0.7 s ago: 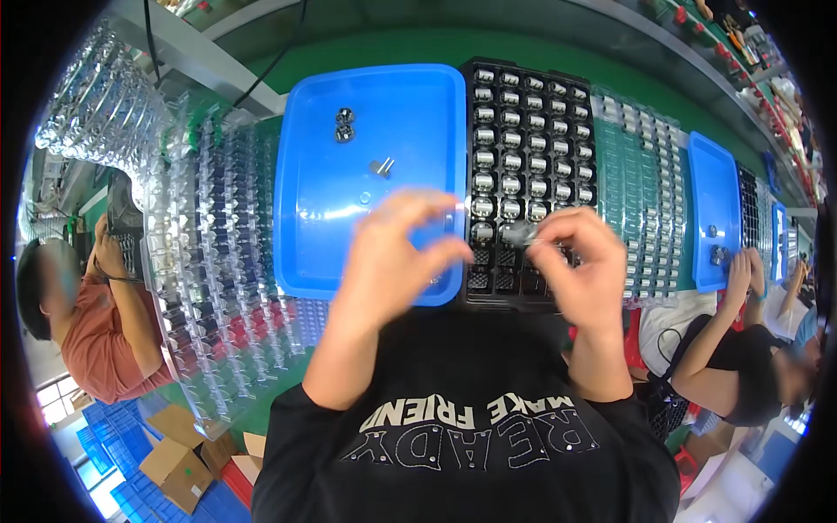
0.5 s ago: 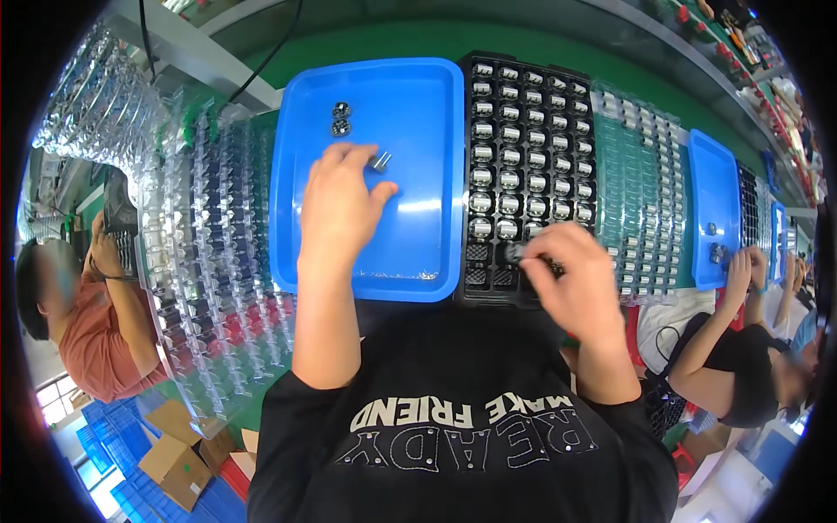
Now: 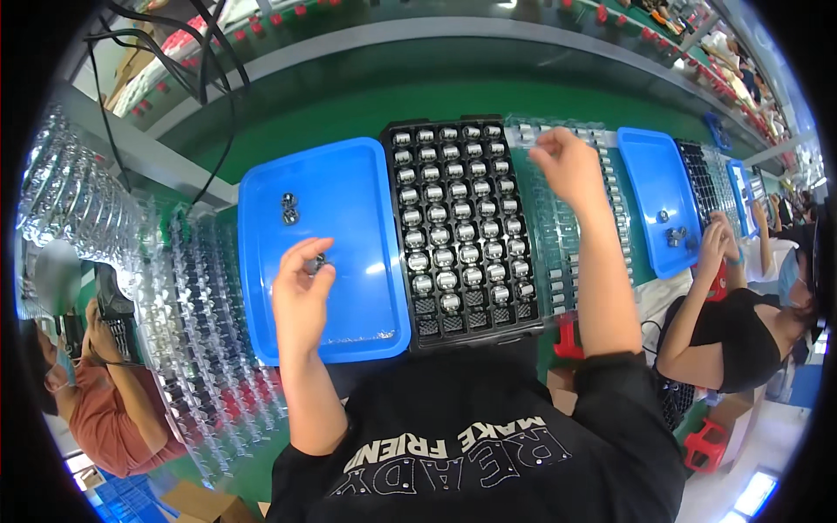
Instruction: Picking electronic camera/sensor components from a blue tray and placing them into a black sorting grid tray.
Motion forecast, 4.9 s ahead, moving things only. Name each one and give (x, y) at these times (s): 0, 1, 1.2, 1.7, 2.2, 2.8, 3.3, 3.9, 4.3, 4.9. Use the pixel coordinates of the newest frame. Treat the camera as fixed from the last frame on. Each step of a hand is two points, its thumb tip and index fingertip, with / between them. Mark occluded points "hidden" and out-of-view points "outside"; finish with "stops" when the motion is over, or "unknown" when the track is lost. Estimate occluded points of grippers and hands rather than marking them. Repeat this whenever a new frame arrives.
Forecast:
round grey metal component with prongs: (314, 263) (340, 287) (363, 296) (368, 300) (437, 280) (424, 312) stops
round grey metal component with prongs: (290, 216) (290, 216) (290, 216) (290, 216) (284, 228) (278, 242) (310, 269) (385, 275) (396, 299) (403, 308)
small silver cylinder: hidden (448, 245) (385, 285) hidden hidden hidden hidden hidden hidden hidden
small silver cylinder: hidden hidden hidden hidden hidden hidden hidden (431, 273) (407, 300) hidden
left hand: (327, 272)/(325, 244) (343, 298)/(347, 253) (359, 310)/(367, 262) (371, 310)/(374, 265) (311, 215)/(292, 188) (292, 240)/(280, 229) (320, 272)/(312, 241) (375, 286)/(378, 252) (375, 315)/(367, 272) (398, 330)/(377, 280)
right hand: (528, 158)/(538, 150) (455, 247)/(449, 226) (390, 306)/(385, 278) (386, 315)/(380, 286) (456, 282)/(459, 277) (525, 193)/(530, 180) (532, 153)/(535, 151) (440, 286)/(434, 264) (398, 321)/(408, 282) (400, 333)/(413, 293)

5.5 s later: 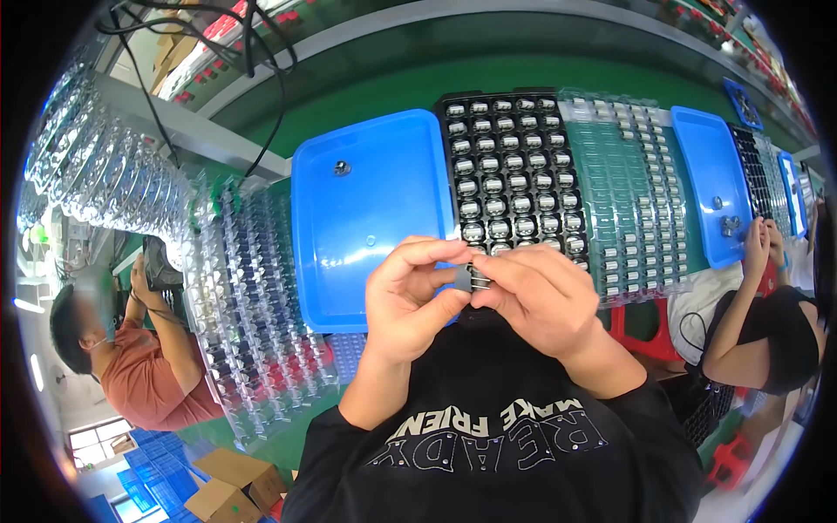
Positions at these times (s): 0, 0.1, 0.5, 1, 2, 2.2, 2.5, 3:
round grey metal component with prongs: (469, 277) (469, 280) (474, 284) (479, 290) (530, 272) (530, 272) (530, 272) hidden
round grey metal component with prongs: (341, 169) (341, 169) (341, 169) (341, 169) (343, 168) (397, 226) (406, 244) (448, 256)
left hand: (466, 296)/(455, 250) (466, 296)/(455, 251) (476, 307)/(442, 226) (472, 311)/(438, 246) (357, 174)/(350, 159) (394, 217)/(395, 197) (393, 243)/(415, 215) (452, 272)/(459, 227)
right hand: (471, 296)/(483, 259) (471, 298)/(484, 260) (482, 307)/(495, 264) (478, 312)/(502, 282) (616, 165)/(627, 154) (621, 137)/(637, 134) (637, 136)/(637, 127) (522, 251)/(521, 224)

